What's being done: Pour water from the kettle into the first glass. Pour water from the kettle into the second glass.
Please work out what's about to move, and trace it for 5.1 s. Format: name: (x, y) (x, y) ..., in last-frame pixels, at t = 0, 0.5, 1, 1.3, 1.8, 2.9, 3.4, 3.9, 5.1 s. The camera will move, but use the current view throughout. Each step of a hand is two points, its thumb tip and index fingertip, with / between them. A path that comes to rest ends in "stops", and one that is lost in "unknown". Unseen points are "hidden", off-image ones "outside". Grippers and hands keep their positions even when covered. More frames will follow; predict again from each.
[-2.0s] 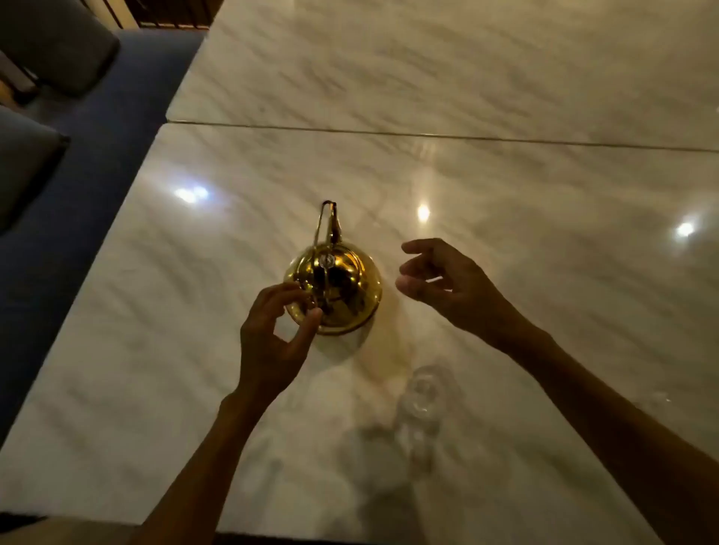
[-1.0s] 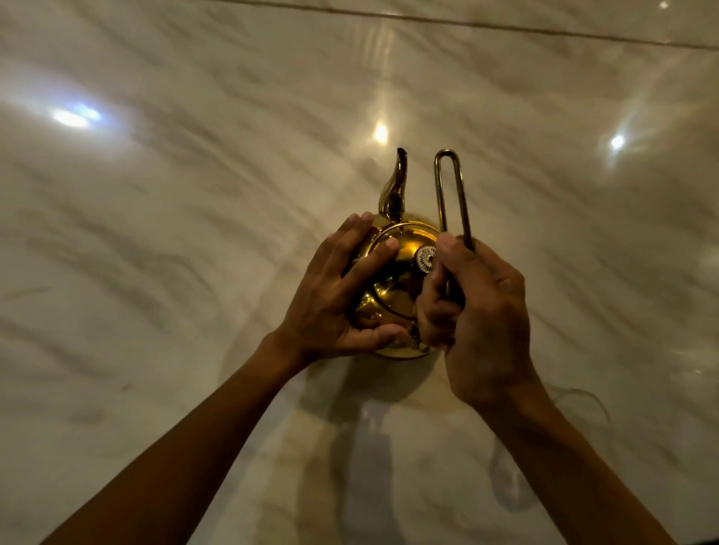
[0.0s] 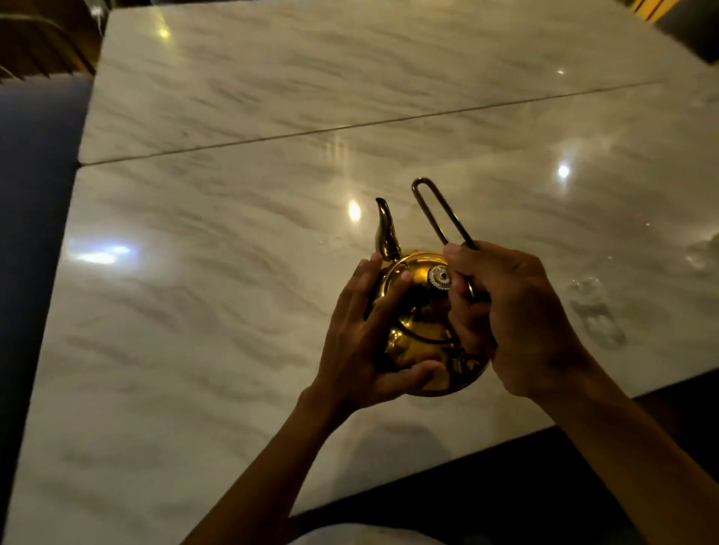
golden kettle: (424, 324) (491, 431) (493, 463) (501, 456) (519, 460) (524, 454) (527, 458) (514, 466) (656, 419)
left hand: (438, 350)/(405, 270) (505, 468)/(481, 360) (502, 486)/(475, 384) (505, 472)/(473, 376) (521, 468)/(481, 378) (525, 454)/(485, 367) (524, 458)/(486, 371) (516, 474)/(480, 381) (665, 436)/(626, 351)
right hand: (449, 242)/(460, 285) (528, 354)/(541, 409) (501, 367)/(513, 409) (495, 351)/(505, 389) (488, 343)/(497, 371) (474, 325)/(479, 349) (478, 325)/(478, 348) (485, 343)/(490, 370) (669, 330)/(700, 366)

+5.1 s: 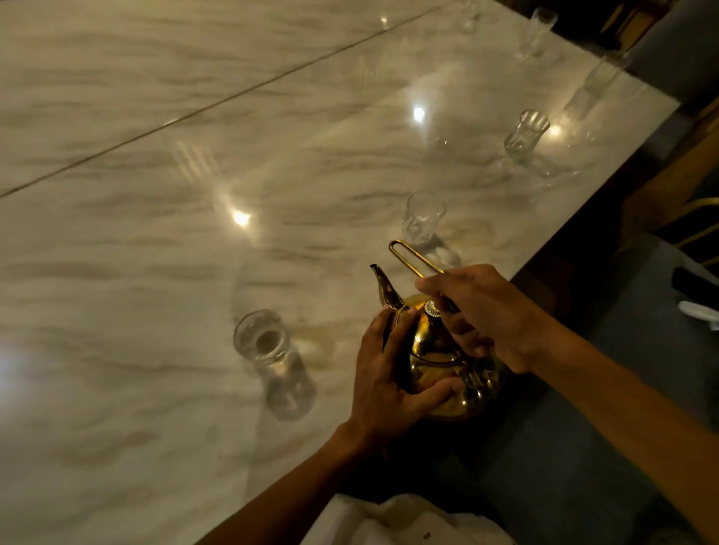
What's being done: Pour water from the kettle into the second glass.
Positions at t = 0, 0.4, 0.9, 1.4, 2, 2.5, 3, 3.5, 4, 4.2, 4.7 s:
golden kettle: (444, 356) (534, 265) (547, 228) (551, 223) (554, 217) (554, 221) (554, 221) (538, 231) (529, 225) (555, 203) (652, 128)
left hand: (461, 365)/(417, 296) (551, 279)/(500, 224) (553, 237)/(505, 194) (557, 229)/(503, 195) (558, 217)/(495, 194) (556, 218)/(496, 196) (556, 220)/(501, 194) (542, 242)/(493, 204) (545, 245)/(499, 205) (570, 223)/(525, 185) (652, 158)/(609, 123)
right hand: (420, 270)/(446, 298) (508, 205)/(528, 222) (496, 171)/(513, 181) (481, 171)/(495, 172) (477, 164)/(494, 159) (473, 165)/(489, 163) (477, 167)/(491, 166) (489, 171)/(500, 183) (511, 171)/(533, 178) (549, 147)/(574, 154) (646, 85)/(672, 86)

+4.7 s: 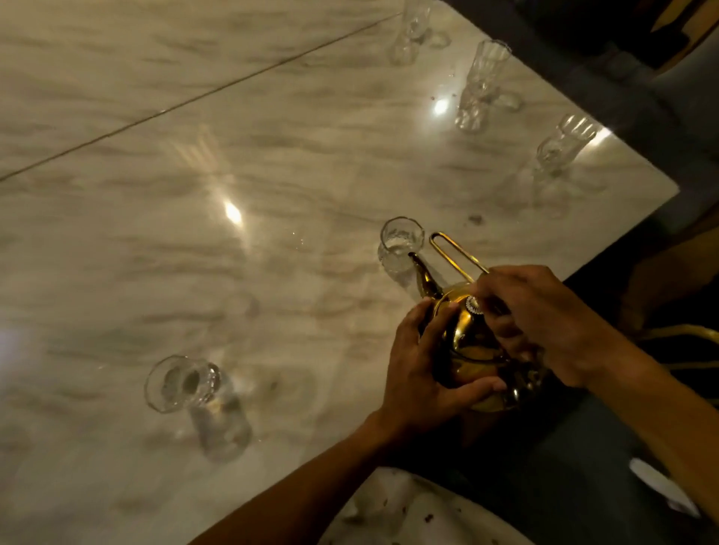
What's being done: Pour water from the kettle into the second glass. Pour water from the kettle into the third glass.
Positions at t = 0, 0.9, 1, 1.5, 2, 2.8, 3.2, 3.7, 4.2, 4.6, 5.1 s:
golden kettle: (481, 348) (528, 273) (528, 267) (525, 256) (525, 259) (508, 275) (503, 289) (493, 299) (581, 249) (708, 164) outside
left hand: (495, 378)/(450, 297) (532, 285)/(476, 233) (531, 279)/(472, 231) (530, 254)/(469, 218) (524, 255)/(472, 219) (512, 279)/(460, 231) (507, 301)/(457, 245) (506, 319)/(459, 260) (592, 283)/(546, 220) (711, 192)/(649, 145) outside/(674, 110)
right hand: (470, 283)/(491, 310) (454, 194)/(463, 202) (452, 189)/(462, 195) (438, 186)/(447, 182) (434, 189)/(441, 181) (431, 203)/(437, 199) (439, 213)/(445, 221) (457, 224)/(478, 240) (570, 178)/(592, 200) (679, 108)/(701, 120) (683, 66)/(711, 70)

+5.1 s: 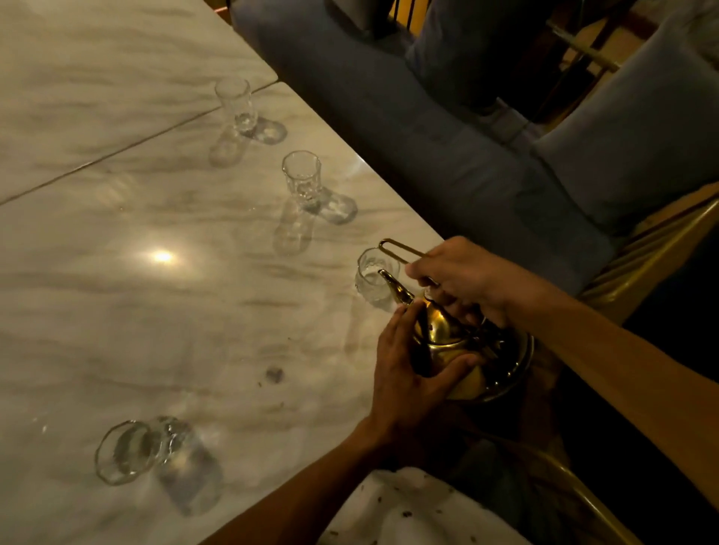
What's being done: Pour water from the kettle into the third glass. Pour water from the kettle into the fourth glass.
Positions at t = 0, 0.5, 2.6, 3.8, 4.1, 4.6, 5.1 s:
golden kettle: (469, 344) (473, 329) (486, 321) (512, 250) (521, 188) (478, 151) (432, 86)
left hand: (473, 356)/(424, 294) (476, 331)/(427, 277) (490, 321)/(438, 274) (523, 263)/(460, 228) (536, 198)/(465, 177) (489, 159)/(425, 137) (438, 98)/(385, 94)
right hand: (405, 265)/(421, 283) (396, 249)/(402, 261) (398, 253)/(411, 269) (476, 203)/(502, 215) (483, 149)/(500, 161) (431, 108)/(444, 119) (385, 68)/(409, 60)

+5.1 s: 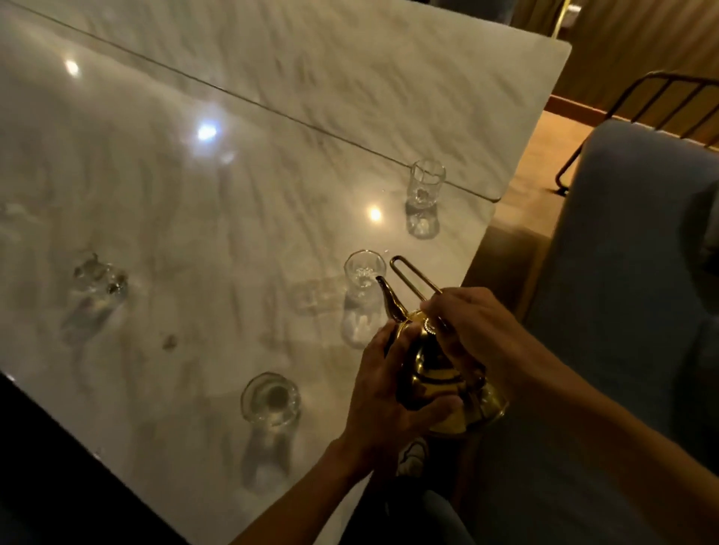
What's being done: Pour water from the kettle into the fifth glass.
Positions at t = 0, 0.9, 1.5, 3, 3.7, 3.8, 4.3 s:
golden kettle: (447, 374) (482, 308) (459, 294) (473, 291) (476, 302) (476, 309) (473, 314)
left hand: (458, 392)/(417, 316) (480, 306)/(426, 274) (460, 291)/(417, 261) (472, 286)/(433, 262) (471, 300)/(427, 269) (473, 307)/(425, 274) (487, 327)/(431, 282)
right hand: (420, 300)/(428, 325) (394, 247)/(404, 260) (370, 242)/(380, 244) (375, 238)/(384, 246) (383, 244)/(392, 254) (390, 248)/(399, 258) (417, 257)/(429, 270)

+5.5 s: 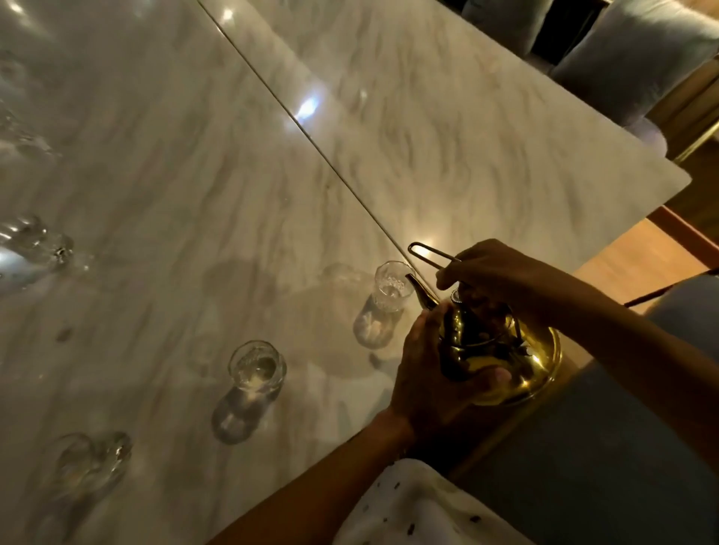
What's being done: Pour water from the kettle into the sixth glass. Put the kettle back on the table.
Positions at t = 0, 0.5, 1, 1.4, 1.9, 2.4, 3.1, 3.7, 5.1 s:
golden kettle: (498, 348) (493, 332) (491, 322) (490, 318) (483, 313) (478, 309) (485, 331) (483, 352) (376, 180)
left hand: (507, 357)/(450, 296) (499, 337)/(466, 287) (493, 318)/(455, 277) (496, 312)/(456, 272) (486, 313)/(454, 269) (480, 308)/(449, 265) (490, 334)/(454, 283) (499, 378)/(447, 307) (398, 196)/(344, 153)
right hand: (437, 283)/(441, 292) (418, 263)/(424, 273) (408, 248)/(412, 259) (405, 246)/(412, 254) (398, 246)/(405, 252) (393, 244)/(400, 250) (416, 261)/(422, 270) (434, 279)/(445, 298) (343, 101)/(363, 116)

